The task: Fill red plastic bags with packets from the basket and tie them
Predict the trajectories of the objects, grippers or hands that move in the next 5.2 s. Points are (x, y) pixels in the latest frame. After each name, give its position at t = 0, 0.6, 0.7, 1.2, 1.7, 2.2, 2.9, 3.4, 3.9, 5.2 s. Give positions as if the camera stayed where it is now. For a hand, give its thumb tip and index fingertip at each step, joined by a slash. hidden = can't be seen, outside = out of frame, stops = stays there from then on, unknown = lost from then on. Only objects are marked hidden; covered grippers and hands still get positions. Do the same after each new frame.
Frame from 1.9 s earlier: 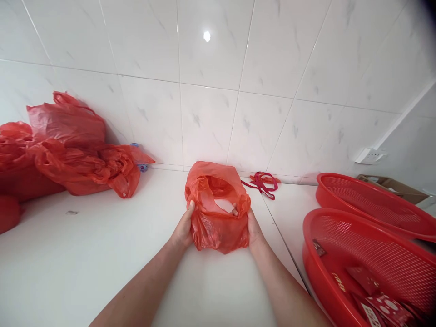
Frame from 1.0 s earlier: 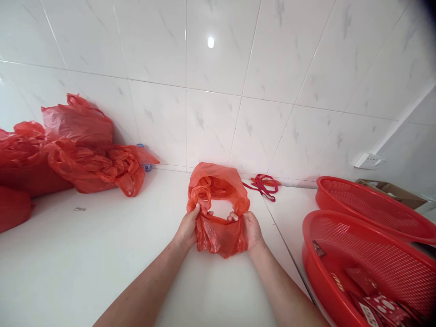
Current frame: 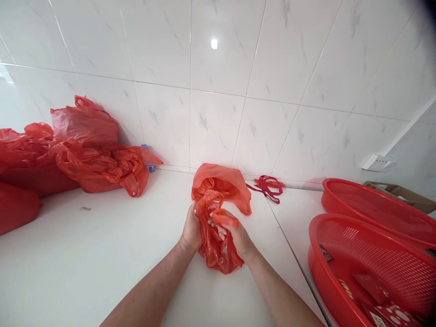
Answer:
red plastic bag: (219, 241) (221, 244) (221, 248) (223, 248) (224, 242) (226, 244) (237, 247) (237, 238) (236, 236) (117, 220)
left hand: (201, 202)/(210, 214) (212, 212)/(207, 212) (216, 213)/(210, 213) (225, 218)/(226, 211) (212, 210)/(215, 209) (224, 218)/(226, 222) (226, 233)/(233, 238) (226, 234)/(233, 237) (222, 227)/(227, 229) (118, 225)/(110, 220)
right hand: (218, 221)/(213, 223) (222, 215)/(223, 217) (217, 220)/(219, 212) (222, 217)/(225, 219) (231, 216)/(225, 212) (229, 221)/(226, 216) (253, 218)/(237, 215) (235, 219)/(233, 216) (245, 215)/(241, 211) (224, 215)/(222, 203)

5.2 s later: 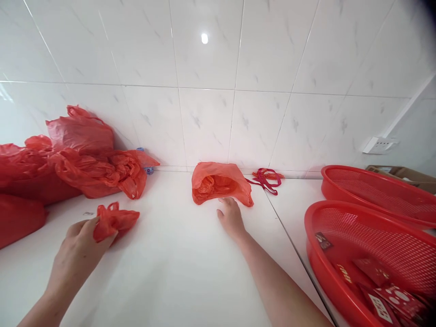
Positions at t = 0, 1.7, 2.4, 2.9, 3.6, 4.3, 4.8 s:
red plastic bag: (114, 222) (81, 237) stops
red plastic bag: hidden (221, 225) (216, 211) (215, 216) (217, 214) (214, 218) (219, 225)
left hand: (116, 226)/(109, 223) (197, 202)/(199, 199) (197, 209)/(197, 207) (199, 204)/(202, 207) (195, 208)/(195, 207) (198, 222)/(197, 214) (207, 219)/(199, 216)
right hand: (221, 210)/(218, 199) (223, 222)/(225, 227) (243, 211)/(236, 204) (229, 224)/(226, 217) (230, 221)/(227, 211) (234, 219)/(230, 219) (235, 215)/(235, 219)

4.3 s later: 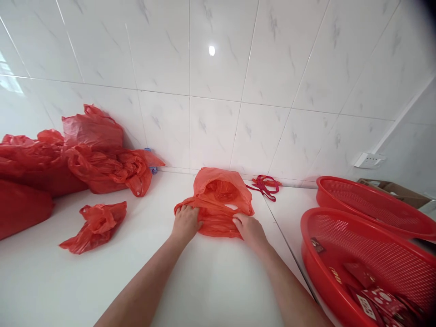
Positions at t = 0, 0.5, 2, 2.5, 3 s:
left hand: (201, 221)/(200, 214) (210, 219)/(203, 216) (200, 211)/(195, 220) stops

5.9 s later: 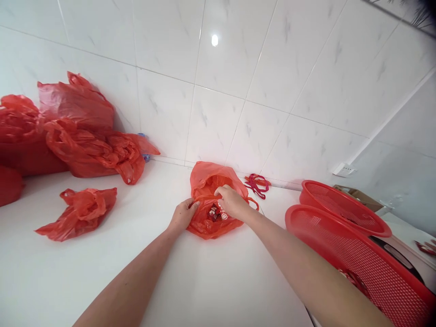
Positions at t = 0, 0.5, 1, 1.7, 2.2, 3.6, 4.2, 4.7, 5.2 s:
red plastic bag: (213, 222) (217, 216) (225, 204) (234, 230) (228, 228) (223, 230) (234, 224) (231, 236) (127, 213)
left hand: (200, 202)/(197, 210) (201, 204)/(198, 202) (197, 182)/(194, 177) (228, 188)/(229, 176) (215, 210)/(218, 214) (212, 216)/(213, 219) (241, 253)/(244, 260) (229, 239)/(235, 220) (121, 212)/(134, 194)
right hand: (222, 201)/(215, 197) (249, 206)/(262, 200) (263, 183)/(261, 185) (224, 195)/(225, 208) (225, 203)/(220, 211) (224, 213)/(217, 208) (239, 203)/(239, 201) (227, 206)/(226, 211) (225, 203)/(221, 199)

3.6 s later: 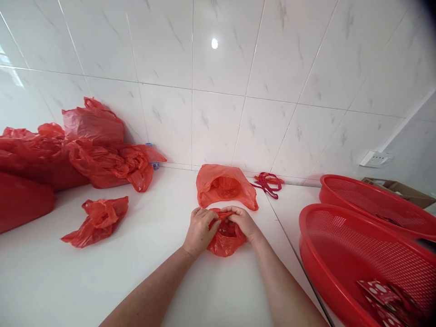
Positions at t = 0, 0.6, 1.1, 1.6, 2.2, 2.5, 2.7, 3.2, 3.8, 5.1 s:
red plastic bag: (226, 236) (236, 230) (234, 242) (128, 222) (103, 233) (103, 225) stops
red plastic bag: hidden hidden hidden hidden hidden (221, 188) (225, 189) (227, 201) (219, 207) (222, 202)
left hand: (217, 220)/(218, 223) (245, 261)/(248, 270) (235, 245)/(240, 224) (127, 220)/(138, 202) (140, 228)/(142, 217) (148, 221)/(149, 209) (190, 226)/(197, 218) (213, 214)/(209, 192) (207, 211)/(208, 212) (192, 200)/(192, 198)
right hand: (229, 217)/(222, 211) (246, 205)/(247, 203) (234, 209)/(233, 214) (231, 206)/(228, 202) (224, 197)/(225, 187) (227, 194)/(229, 184) (231, 191)/(230, 189) (237, 206)/(238, 208) (242, 205)/(240, 204) (243, 204)/(244, 210)

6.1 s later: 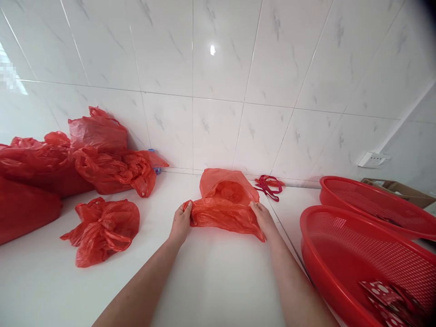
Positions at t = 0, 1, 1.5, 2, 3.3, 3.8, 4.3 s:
red plastic bag: (225, 217) (219, 228) (220, 231) (227, 236) (226, 229) (228, 231) (229, 232)
handful of red and white patterned packets: (380, 292) (380, 292) (380, 292) (380, 292) hidden hidden (309, 220)
left hand: (193, 201)/(193, 210) (218, 230)/(224, 232) (207, 243)/(214, 218) (215, 225)/(219, 214) (202, 214)/(200, 212) stops
right hand: (252, 203)/(253, 208) (230, 224)/(227, 213) (239, 225)/(228, 216) (241, 232)/(228, 217) unknown

